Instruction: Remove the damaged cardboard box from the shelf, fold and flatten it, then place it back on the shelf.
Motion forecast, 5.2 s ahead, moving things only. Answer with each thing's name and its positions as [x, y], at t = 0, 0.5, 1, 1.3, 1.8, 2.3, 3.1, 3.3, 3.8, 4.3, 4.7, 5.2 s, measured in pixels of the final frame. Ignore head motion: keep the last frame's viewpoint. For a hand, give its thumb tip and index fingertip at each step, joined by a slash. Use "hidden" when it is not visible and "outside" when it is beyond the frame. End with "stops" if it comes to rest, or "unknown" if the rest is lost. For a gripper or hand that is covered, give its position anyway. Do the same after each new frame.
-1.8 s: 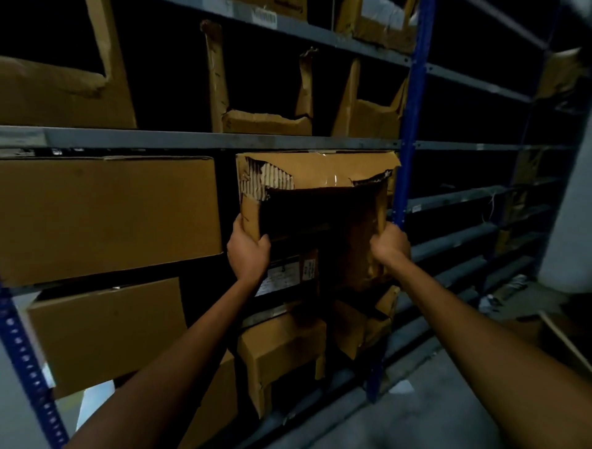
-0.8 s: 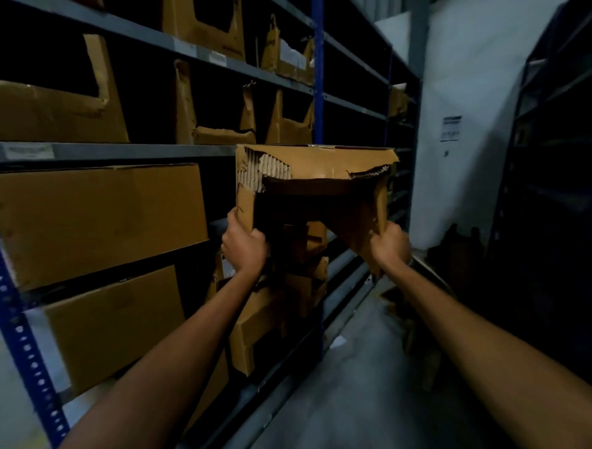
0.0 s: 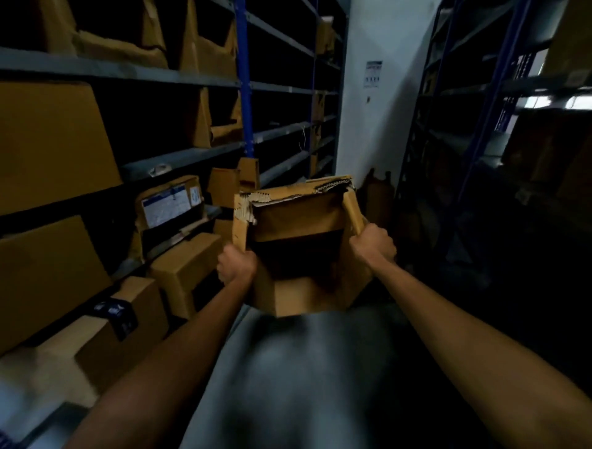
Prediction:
small torn cardboard box: [301, 245] [287, 318] [301, 364] [283, 377] [264, 382] [281, 353] [274, 225] [273, 198] [241, 152] [220, 131] [223, 132] [228, 134]
left hand: [245, 253]/[237, 251] [236, 318]/[230, 318] [272, 295]/[272, 289] [288, 296]/[294, 293] [297, 291]/[304, 279] [223, 308]/[191, 287] [205, 212]/[200, 204] [193, 180]/[189, 171] [151, 135]/[146, 122] [138, 123]/[126, 108] [156, 127]/[139, 111] [192, 128]/[154, 107]
right hand: [356, 236]/[361, 239] [325, 291]/[337, 297] [298, 285]/[307, 251] [301, 308]/[303, 268] [300, 304]/[306, 295] [336, 303]/[341, 303] [341, 207]/[342, 193] [328, 168]/[346, 168] [317, 140]/[314, 133] [286, 117]/[281, 114] [276, 115]/[273, 114] [263, 130]/[271, 120]

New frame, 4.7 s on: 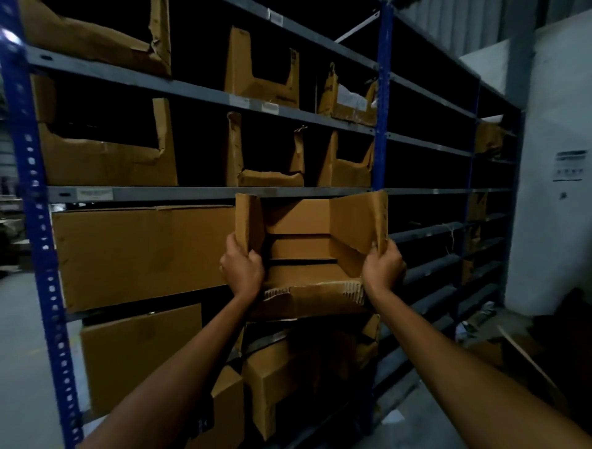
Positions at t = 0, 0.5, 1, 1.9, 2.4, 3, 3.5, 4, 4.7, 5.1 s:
small torn cardboard box: [310, 257] [321, 256] [322, 249] [315, 232] [302, 241] [282, 237] [273, 237] stops
left hand: [249, 251]/[240, 237] [284, 250]/[257, 232] [289, 243]/[263, 227] [320, 251]/[312, 239] [296, 260]/[294, 259] [275, 255]/[270, 253] [268, 254]/[262, 248] [267, 256]/[262, 250] [266, 257]/[260, 248] [269, 255]/[264, 241]
right hand: [375, 243]/[372, 240] [365, 252]/[377, 241] [363, 251]/[369, 243] [333, 242]/[339, 231] [315, 269]/[308, 257] [289, 260]/[291, 254] [280, 257]/[280, 249] [280, 260]/[280, 252] [279, 260]/[280, 253] [280, 258]/[277, 244]

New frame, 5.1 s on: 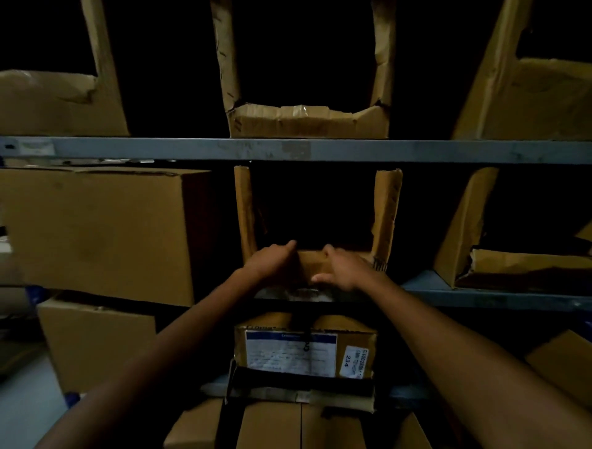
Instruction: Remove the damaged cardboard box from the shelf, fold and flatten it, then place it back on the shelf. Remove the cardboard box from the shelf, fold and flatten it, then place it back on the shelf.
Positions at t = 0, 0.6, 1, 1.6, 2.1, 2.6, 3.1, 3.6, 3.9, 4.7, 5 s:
large cardboard box with cut-out side: [102, 236] [102, 236] [102, 236] [102, 236] [102, 236] [102, 236] [99, 233] [80, 244] [59, 252] outside outside
left hand: [290, 268]/[294, 240] [301, 241]/[294, 193] [277, 261]/[259, 212] [82, 275]/[64, 214] outside outside [14, 241]/[12, 232] outside outside outside outside
right hand: [312, 278]/[323, 250] [335, 256]/[350, 207] [321, 275]/[344, 215] [172, 305]/[206, 235] [14, 327]/[65, 253] [119, 261]/[160, 224] [133, 279]/[172, 235] [123, 282]/[179, 273] [103, 289]/[161, 289] outside outside

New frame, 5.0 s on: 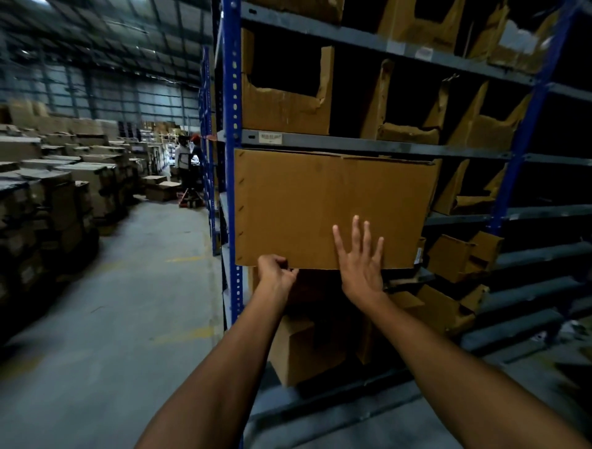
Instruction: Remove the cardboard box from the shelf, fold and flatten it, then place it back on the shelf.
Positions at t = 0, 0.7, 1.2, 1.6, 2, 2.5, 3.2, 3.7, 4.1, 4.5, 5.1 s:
large cardboard box with cut-out side: [333, 210] [329, 236] [373, 270] outside outside outside outside outside outside outside outside
left hand: [287, 266]/[281, 253] [253, 323]/[255, 295] [268, 233]/[278, 237] [412, 337]/[418, 337] outside/[376, 441] outside outside [253, 411]/outside outside [240, 432]/outside [262, 427]/outside
right hand: [344, 276]/[342, 224] [330, 322]/[344, 255] [360, 355]/[358, 296] outside/[485, 425] outside outside outside outside outside outside outside

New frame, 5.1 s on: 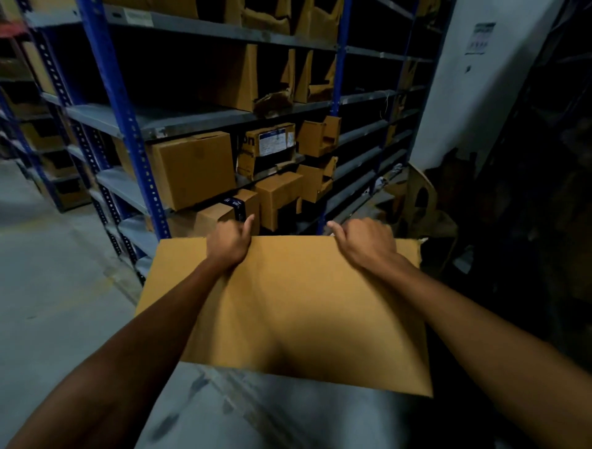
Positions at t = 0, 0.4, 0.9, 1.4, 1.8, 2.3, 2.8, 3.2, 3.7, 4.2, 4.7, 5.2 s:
large cardboard box with cut-out side: [296, 310] [302, 322] [325, 329] [320, 339] [304, 303] [310, 251] [305, 164] [277, 99] [248, 81] [258, 85] [250, 91] [230, 87]
left hand: [250, 214]/[242, 242] [291, 223]/[280, 249] [283, 225]/[279, 236] [297, 284]/[276, 224] [270, 251]/[240, 208] [268, 210]/[229, 169] [244, 133]/[177, 82] [203, 68]/[112, 2] [173, 53]/outside [212, 68]/[147, 12] [249, 118]/[223, 112] [230, 110]/[209, 100]
right hand: [332, 219]/[349, 241] [301, 230]/[321, 233] [294, 231]/[300, 233] [275, 214]/[276, 216] [330, 228]/[350, 214] [350, 237]/[404, 218] [356, 153]/[424, 123] [338, 87]/[414, 47] [300, 70]/[361, 37] [293, 78]/[334, 48] [284, 82]/[319, 55] [242, 105]/[238, 86]

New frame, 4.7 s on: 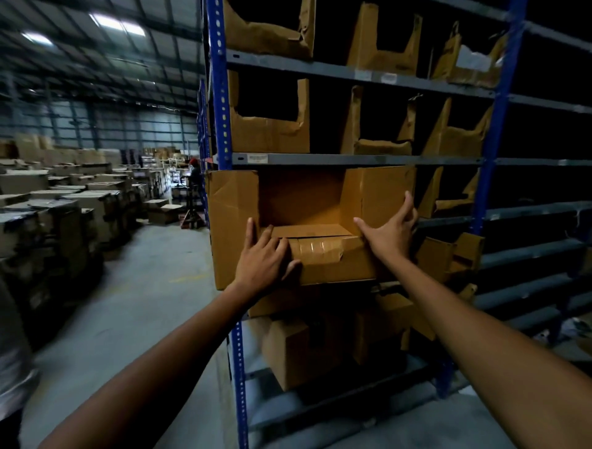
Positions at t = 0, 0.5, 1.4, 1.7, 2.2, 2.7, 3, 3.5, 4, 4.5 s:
large cardboard box with cut-out side: [310, 229] [306, 214] [299, 202] [297, 200] [297, 201] [297, 201] [295, 201] [294, 201] stops
left hand: [298, 260]/[279, 247] [302, 238]/[286, 226] [282, 220]/[282, 211] [284, 224]/[280, 217] [284, 225]/[282, 217] [285, 227]/[283, 218] [285, 223]/[282, 216] [285, 225]/[276, 213] [287, 216]/[274, 215] [288, 216]/[275, 216]
right hand: [356, 220]/[408, 191] [315, 234]/[316, 215] [302, 233]/[302, 216] [297, 232]/[296, 219] [296, 230]/[294, 218] [297, 231]/[293, 217] [296, 230]/[291, 214] [296, 230]/[292, 216] [295, 230]/[291, 214] [294, 230]/[292, 205]

